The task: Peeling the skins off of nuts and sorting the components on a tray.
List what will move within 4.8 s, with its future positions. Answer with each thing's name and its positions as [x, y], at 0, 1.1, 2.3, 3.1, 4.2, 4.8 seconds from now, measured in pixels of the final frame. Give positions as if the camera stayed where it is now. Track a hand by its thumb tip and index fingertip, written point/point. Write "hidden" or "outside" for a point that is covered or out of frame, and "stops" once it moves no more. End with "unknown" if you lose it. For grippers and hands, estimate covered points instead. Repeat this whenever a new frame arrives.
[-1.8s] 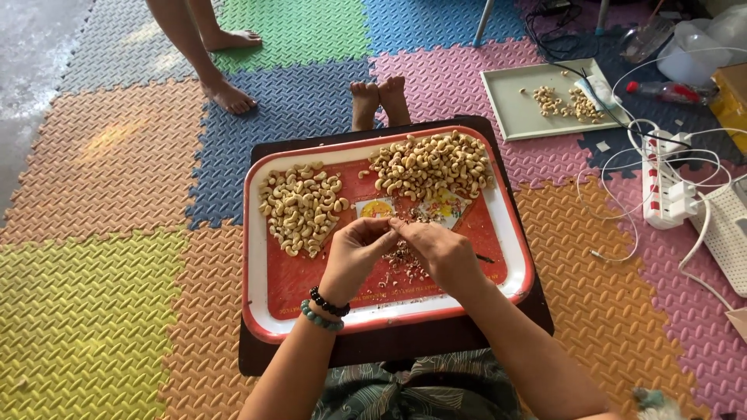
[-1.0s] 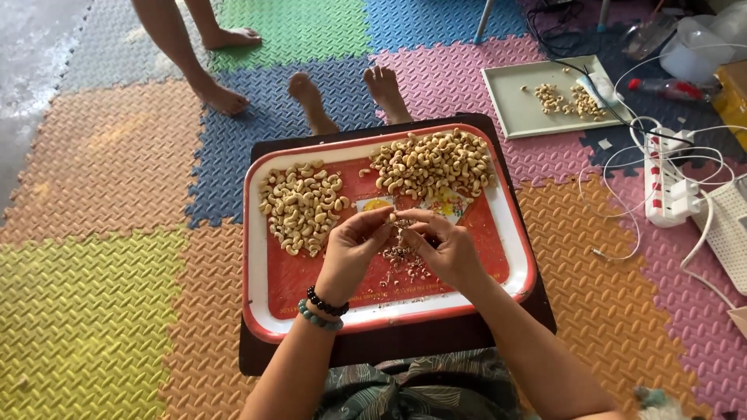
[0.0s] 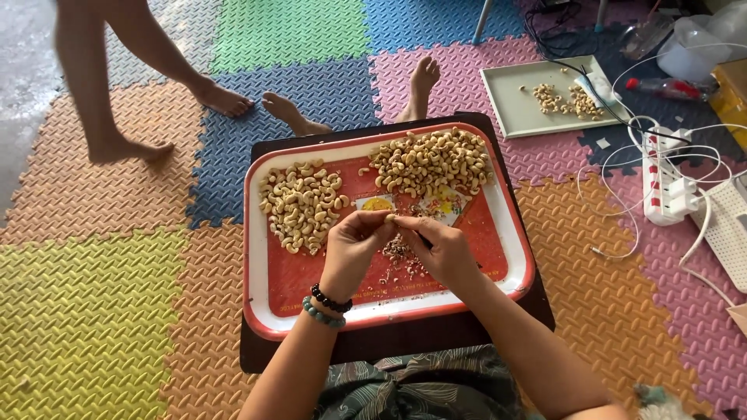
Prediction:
thin dark peeling knife: [426, 241] [431, 238] [446, 239] [436, 237] [520, 233] [502, 231]
left hand: [390, 227]/[388, 214] [390, 223]/[386, 208] [390, 223]/[398, 212] [396, 224]/[390, 206] [359, 210]/[345, 182] [382, 221]/[381, 204]
right hand: [402, 230]/[396, 219] [407, 226]/[398, 216] [407, 230]/[395, 215] [408, 227]/[403, 206] [477, 209]/[476, 176] [464, 213]/[458, 180]

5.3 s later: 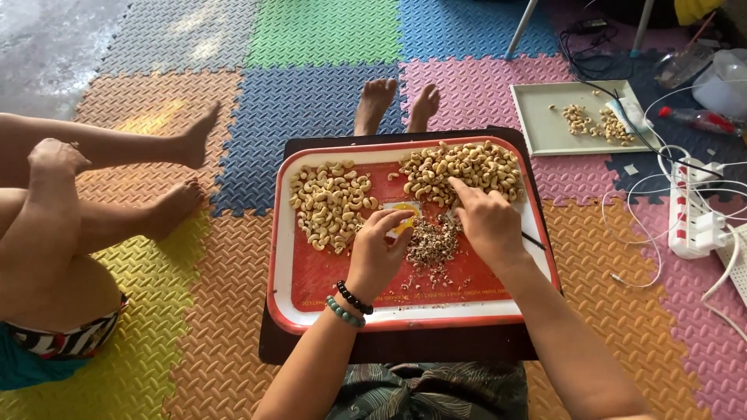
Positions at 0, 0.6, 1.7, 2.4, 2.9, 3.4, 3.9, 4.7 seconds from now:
thin dark peeling knife: [514, 229] [455, 213] [460, 217] [451, 228] [446, 237] [444, 240] stops
cashew nut: hidden [414, 229] [391, 276] [401, 272] [406, 217] stops
left hand: [412, 229]/[413, 211] [407, 227]/[409, 207] [394, 226]/[402, 216] [407, 283]/[402, 275] [399, 224]/[402, 207] [411, 234]/[403, 221] [414, 235]/[406, 225] [410, 233]/[400, 224]
right hand: [463, 210]/[453, 178] [435, 213]/[437, 175] [445, 210]/[445, 184] [427, 226]/[430, 193] [423, 229]/[417, 208] [416, 231]/[412, 214] stops

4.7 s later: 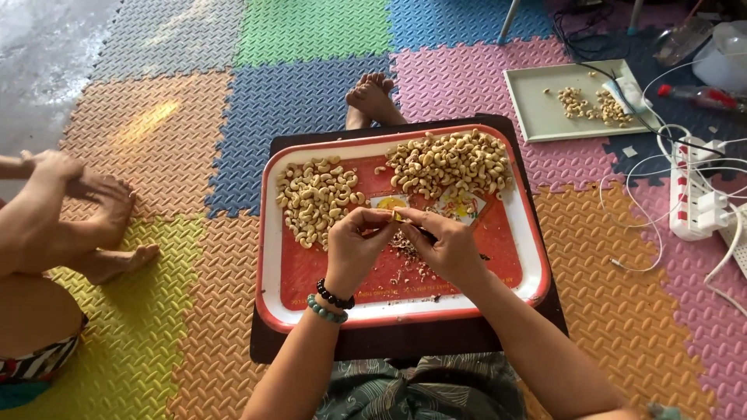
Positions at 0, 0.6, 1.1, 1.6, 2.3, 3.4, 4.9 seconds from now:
thin dark peeling knife: [432, 236] [439, 230] [434, 233] [434, 229] [431, 234] [459, 187] [419, 204]
cashew nut: [396, 216] [400, 217] [397, 221] [399, 222] [397, 218] [314, 218] hidden
cashew nut: [379, 168] [379, 168] [379, 168] [379, 168] [379, 168] [379, 168] [391, 208]
left hand: [398, 227]/[388, 218] [397, 231]/[389, 223] [400, 235]/[391, 226] [398, 233]/[389, 224] [398, 231]/[389, 222] [367, 214]/[364, 198] [394, 216]/[393, 194]
right hand: [403, 225]/[398, 210] [410, 217]/[405, 205] [404, 220]/[398, 211] [408, 220]/[400, 213] [405, 224]/[398, 212] [397, 174]/[388, 142] [393, 208]/[396, 171]

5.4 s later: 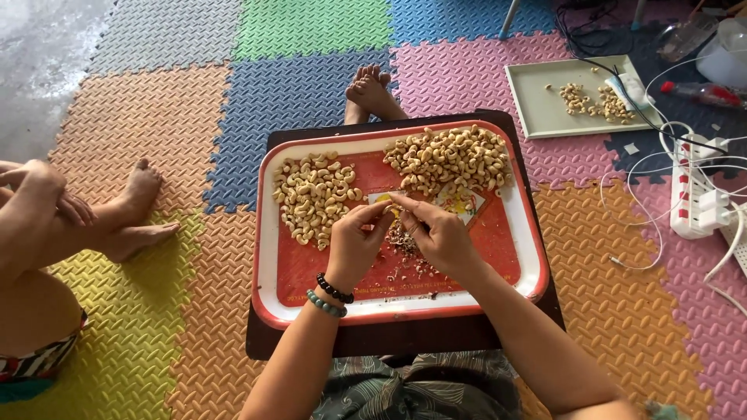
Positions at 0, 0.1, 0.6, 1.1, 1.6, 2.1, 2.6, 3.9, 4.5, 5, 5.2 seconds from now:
cashew nut: [392, 209] [392, 208] [388, 211] [391, 212] [389, 213] [390, 212] [389, 212] [390, 210] [385, 209] [364, 213] hidden
cashew nut: hidden hidden hidden hidden hidden hidden hidden [376, 251] [376, 251] [377, 246] [383, 215]
left hand: [391, 216]/[389, 202] [391, 215]/[387, 202] [392, 217]/[387, 212] [392, 218]/[389, 211] [393, 220]/[390, 215] [392, 220]/[390, 212] [390, 219]/[389, 213] [390, 218]/[387, 210] [387, 214]/[384, 208] [380, 251]/[381, 245] [378, 220]/[381, 209]
right hand: [401, 212]/[390, 194] [400, 218]/[390, 198] [397, 217]/[388, 206] [398, 212]/[388, 205] [397, 217]/[388, 207] [401, 215]/[390, 206] [396, 221]/[389, 207] [401, 214]/[390, 204] [410, 206]/[401, 195] [401, 217]/[396, 193] [407, 209]/[402, 185]

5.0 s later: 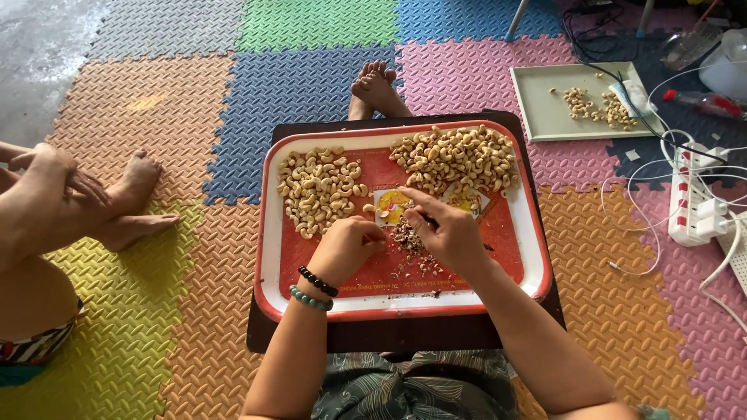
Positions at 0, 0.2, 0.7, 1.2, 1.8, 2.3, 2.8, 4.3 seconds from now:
cashew nut: [381, 243] [388, 212] [392, 210] stops
left hand: [383, 247]/[384, 242] [383, 217]/[386, 205] [386, 220]/[388, 203] [384, 211]/[386, 200] [384, 211]/[385, 204] [386, 213]/[389, 206] [393, 216]/[386, 200] [384, 210]/[386, 197]
right hand: [406, 214]/[402, 189] [413, 206]/[408, 182] [403, 220]/[395, 200] stops

